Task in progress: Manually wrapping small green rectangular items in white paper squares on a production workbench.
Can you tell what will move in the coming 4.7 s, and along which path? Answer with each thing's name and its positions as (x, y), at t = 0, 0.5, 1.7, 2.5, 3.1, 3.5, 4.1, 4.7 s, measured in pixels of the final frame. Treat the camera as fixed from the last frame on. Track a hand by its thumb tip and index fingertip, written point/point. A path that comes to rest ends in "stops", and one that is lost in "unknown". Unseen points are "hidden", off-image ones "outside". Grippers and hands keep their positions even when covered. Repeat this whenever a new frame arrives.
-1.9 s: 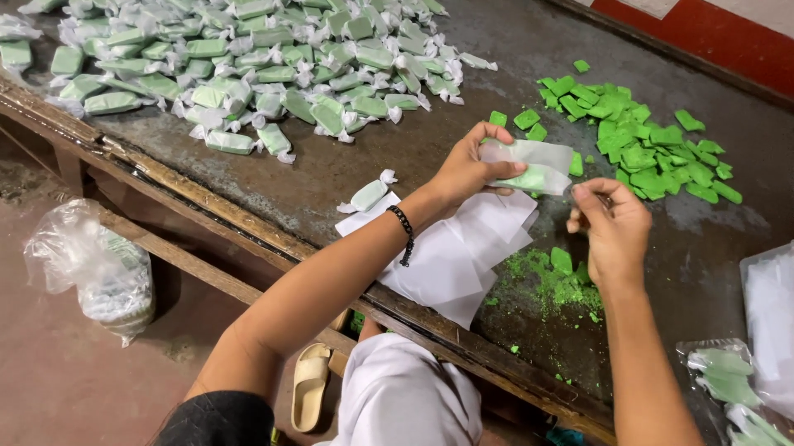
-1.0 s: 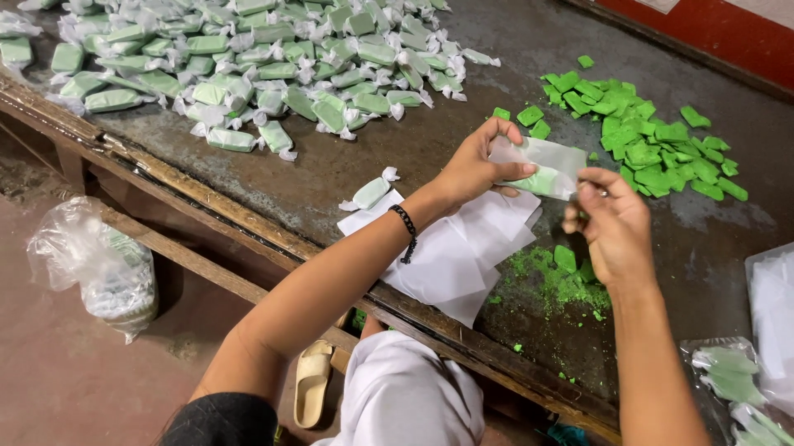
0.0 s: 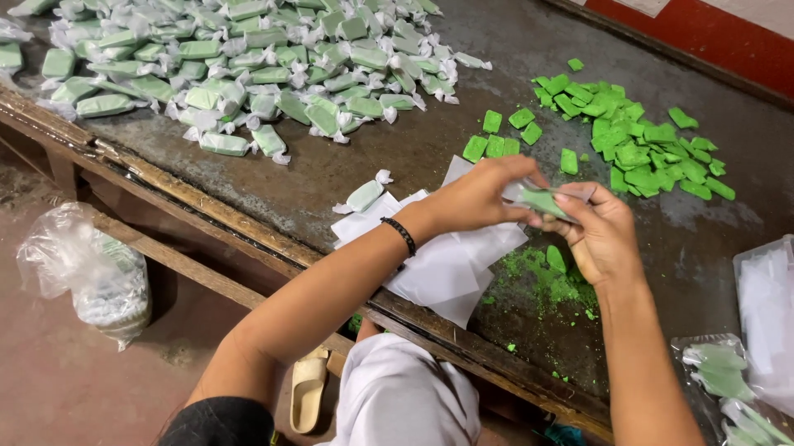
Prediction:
green rectangular candy: hidden hidden (573, 205) (531, 187) stops
white paper square: hidden hidden (486, 198) (525, 192) (519, 184) (528, 195) (527, 183) (539, 185)
left hand: (542, 224)/(545, 191) (536, 206)/(554, 177) (466, 196)/(447, 177) (518, 176)/(516, 166) (490, 157)/(488, 119) (479, 146)/(484, 142) (523, 178)/(522, 150) (523, 182)/(535, 147)
right hand: (561, 198)/(563, 190) (583, 190)/(580, 192) (585, 213)/(580, 214) (553, 189)/(553, 186) (549, 192)/(556, 187) (544, 197)/(552, 191) (547, 189)/(577, 160) (546, 185)/(551, 184)

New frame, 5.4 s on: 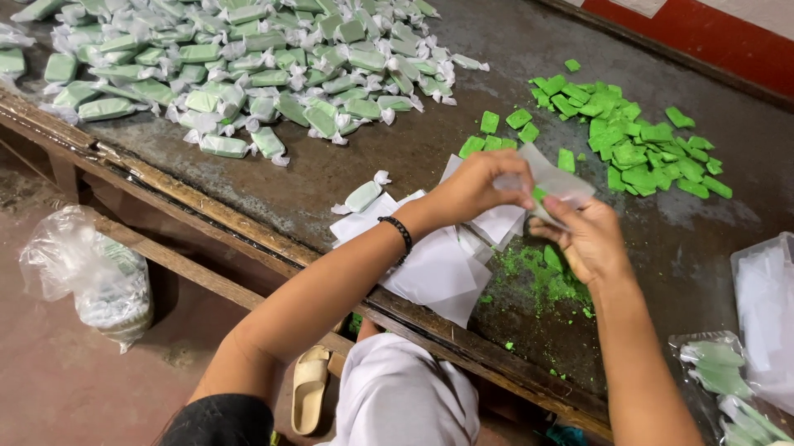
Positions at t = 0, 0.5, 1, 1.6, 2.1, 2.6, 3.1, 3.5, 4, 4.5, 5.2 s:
green rectangular candy: (509, 145) (509, 145) (509, 145) (509, 145) (509, 145) (514, 146) (573, 185) (528, 153) (500, 163) stops
white paper square: hidden hidden hidden (486, 199) (486, 199) (486, 199) (468, 188) (482, 150) (511, 159) stops
left hand: (536, 209)/(533, 197) (535, 200)/(523, 142) (528, 196)/(530, 180) (526, 184)/(513, 205) (489, 147)/(470, 114) (467, 185)/(452, 164) (446, 163)/(438, 162) (463, 140)/(456, 139) (491, 153)/(481, 119) (487, 154)/(485, 132) (481, 146)/(483, 122)
right hand: (547, 201)/(553, 201) (540, 207)/(560, 170) (565, 195)/(568, 195) (578, 189)/(579, 194) (563, 189)/(557, 189) (519, 176)/(504, 151) (585, 181)/(580, 181) (554, 169)/(550, 165) (511, 157)/(511, 159) (500, 156)/(498, 177) (506, 169)/(513, 173)

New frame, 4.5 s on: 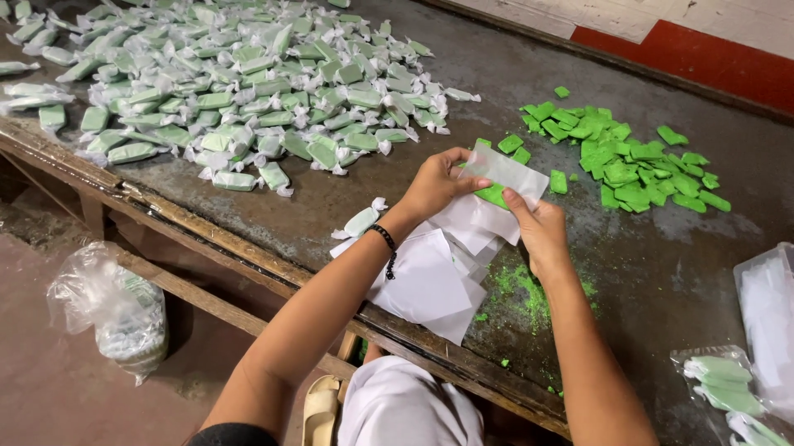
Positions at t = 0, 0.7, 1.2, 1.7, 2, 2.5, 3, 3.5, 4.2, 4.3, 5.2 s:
green rectangular candy: (495, 195) (496, 193) (507, 199) (498, 201) (512, 208) (506, 203) (516, 209) hidden hidden hidden hidden
white paper square: (500, 192) (503, 189) (512, 190) (501, 187) (503, 204) (505, 203) (516, 209) hidden hidden hidden hidden
white paper square: hidden hidden hidden hidden hidden hidden hidden (468, 214) (492, 185) (485, 194) (538, 163)
left hand: (486, 183)/(484, 163) (480, 176)/(481, 154) (500, 202)/(503, 192) (494, 197)/(476, 125) (502, 207)/(510, 194) (497, 212)/(507, 186) (505, 219)/(493, 218) (445, 166)/(435, 148) (466, 186)/(457, 178) (461, 187)/(453, 182) (493, 154)/(499, 154)
right hand: (498, 185)/(498, 204) (505, 197)/(512, 200) (514, 210)/(516, 206) (504, 203)/(520, 176) (519, 203)/(521, 196) (534, 201)/(532, 199) (552, 196)/(560, 196) (530, 202)/(528, 197) (506, 203)/(516, 204) (502, 210)/(510, 210) (550, 182)/(554, 176)

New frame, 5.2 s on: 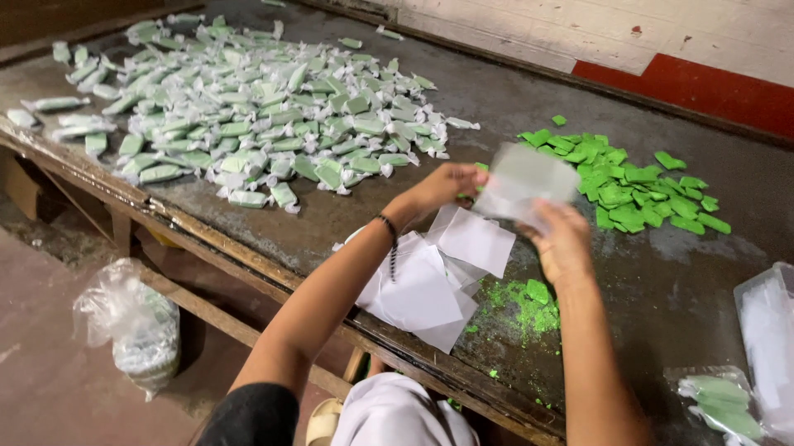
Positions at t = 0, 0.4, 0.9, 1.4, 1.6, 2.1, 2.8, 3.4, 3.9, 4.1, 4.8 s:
green rectangular candy: (466, 191) (484, 195) (521, 204) (521, 217) (520, 216) (522, 219) (531, 217) (537, 218) (537, 239) (523, 213) hidden
white paper square: (528, 186) (556, 202) (517, 208) (525, 216) (524, 216) (526, 209) (526, 214) (536, 217) (537, 239) (523, 213) hidden
left hand: (486, 177)/(492, 177) (478, 178)/(480, 175) (511, 193)/(496, 179) (514, 206)/(513, 189) (512, 204)/(511, 184) (524, 214)/(518, 206) (529, 228)/(528, 207) (522, 225)/(524, 210) (529, 248)/(511, 236) (498, 204)/(495, 207) (471, 204)/(475, 201)
right hand: (541, 203)/(545, 198) (580, 215)/(582, 213) (524, 212)/(524, 207) (522, 218)/(532, 217) (528, 214)/(535, 213) (538, 217)/(541, 214) (544, 215)/(544, 208) (563, 211)/(565, 218) (551, 236)/(564, 238) (549, 220)/(545, 224) (505, 226)/(534, 217)

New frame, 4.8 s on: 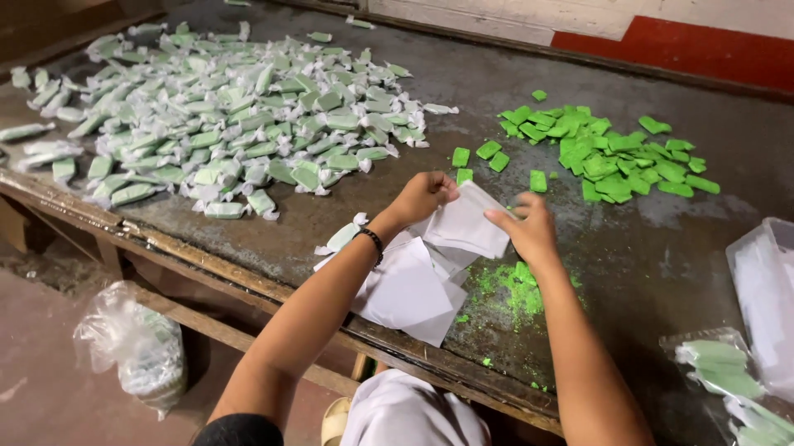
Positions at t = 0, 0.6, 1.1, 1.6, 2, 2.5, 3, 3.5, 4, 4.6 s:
green rectangular candy: (464, 176) hidden hidden (473, 182) (496, 190) (490, 200) (491, 206) (490, 208) (493, 217) (504, 211)
white paper square: (471, 221) (497, 209) (484, 210) (528, 191) (497, 187) (492, 203) (495, 210) (494, 202) (490, 211) (505, 211)
left hand: (453, 194)/(457, 191) (470, 191)/(462, 174) (459, 178)/(461, 177) (474, 189)/(468, 177) (482, 187)/(483, 188) (484, 189)/(479, 189) (478, 196)/(475, 194) (491, 209)/(483, 201) (492, 209)/(491, 197) (491, 220)/(498, 206)
right hand: (487, 213)/(518, 201) (513, 207)/(518, 210) (479, 201)/(518, 187) (545, 199)/(545, 197) (523, 185)/(509, 187) (498, 208)/(505, 200) (502, 206)/(511, 198) (502, 216)/(504, 206) (499, 210)/(504, 201) (526, 205)/(525, 207)

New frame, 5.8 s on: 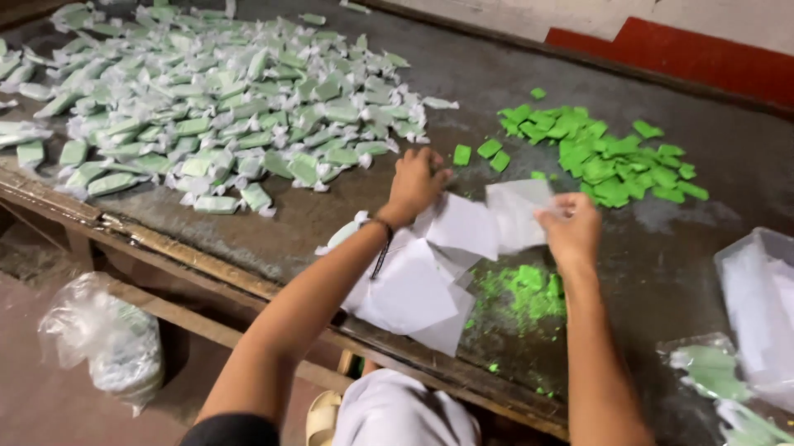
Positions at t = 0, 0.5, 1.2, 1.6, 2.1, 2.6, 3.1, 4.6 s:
green rectangular candy: (462, 155) (464, 148) (505, 202) (573, 215) (613, 357) (613, 357) hidden hidden
white paper square: (519, 213) (539, 211) (511, 204) (560, 206) (660, 197) (632, 204) (527, 196) (532, 204)
green rectangular candy: (538, 177) (538, 177) (538, 177) (538, 177) (538, 177) (534, 186) (529, 195) (518, 213)
left hand: (449, 176)/(436, 166) (457, 154)/(454, 156) (497, 199)/(478, 160) (463, 136)/(461, 127) (486, 167)/(481, 167) (549, 199)/(546, 198) (513, 186)/(499, 176) (527, 233)/(522, 211)
right hand: (536, 216)/(556, 202) (556, 201)/(560, 203) (509, 206)/(514, 197) (585, 209)/(588, 194) (691, 196)/(693, 196) (652, 201)/(659, 200) (535, 191)/(534, 189) (537, 217)/(535, 209)

